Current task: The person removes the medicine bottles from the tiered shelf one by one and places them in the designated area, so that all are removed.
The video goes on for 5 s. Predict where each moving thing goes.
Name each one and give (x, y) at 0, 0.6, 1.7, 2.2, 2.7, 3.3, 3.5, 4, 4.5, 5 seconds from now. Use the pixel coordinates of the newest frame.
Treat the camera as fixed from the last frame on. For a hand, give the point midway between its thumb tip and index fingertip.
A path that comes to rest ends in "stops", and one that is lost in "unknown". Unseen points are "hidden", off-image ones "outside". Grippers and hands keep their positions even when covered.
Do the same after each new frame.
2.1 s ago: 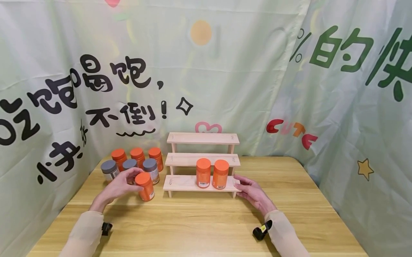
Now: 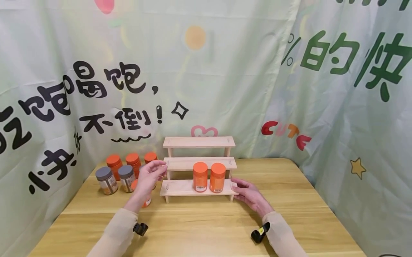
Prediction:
orange medicine bottle: (200, 177) (200, 177) (200, 177) (200, 177) (198, 178) (189, 176) (185, 175) (170, 170) (150, 166) (132, 166)
left hand: (169, 165) (187, 172) (202, 169) (206, 169) (204, 170) (194, 167) (190, 166) (173, 161) (151, 156) (131, 157)

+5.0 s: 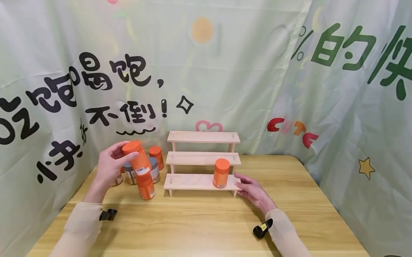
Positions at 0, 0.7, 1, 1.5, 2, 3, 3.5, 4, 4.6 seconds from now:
orange medicine bottle: (136, 158) (116, 166) (118, 173) (124, 180) (127, 184) (124, 186) stops
left hand: (136, 150) (116, 157) (119, 164) (125, 175) (129, 177) (125, 180) (125, 180) (125, 180) (124, 174)

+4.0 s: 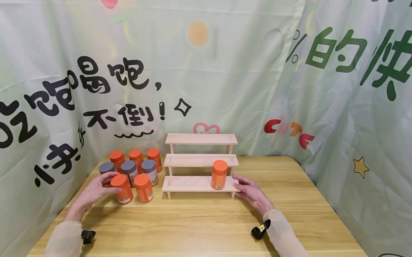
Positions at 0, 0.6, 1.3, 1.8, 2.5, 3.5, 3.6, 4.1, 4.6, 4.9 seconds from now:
orange medicine bottle: (219, 175) (219, 175) (219, 175) (219, 175) (219, 175) (219, 175) (219, 175) (219, 175) (212, 172) (206, 170)
left hand: (123, 182) (122, 177) (125, 162) (145, 161) (177, 165) (214, 171) (217, 171) (225, 169) (219, 167) (213, 164)

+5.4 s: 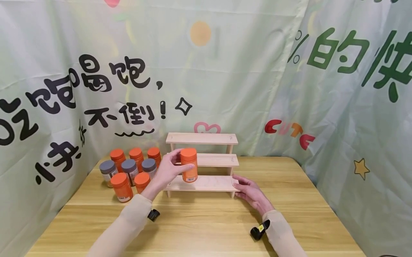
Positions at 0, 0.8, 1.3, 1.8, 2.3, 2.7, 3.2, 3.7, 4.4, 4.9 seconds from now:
orange medicine bottle: (189, 165) (173, 163) (157, 159) (140, 159) (126, 158) (112, 158) (97, 161) (93, 167) (98, 186) (99, 191)
left hand: (195, 159) (178, 155) (160, 152) (143, 152) (128, 152) (112, 151) (99, 155) (95, 162) (99, 182) (99, 187)

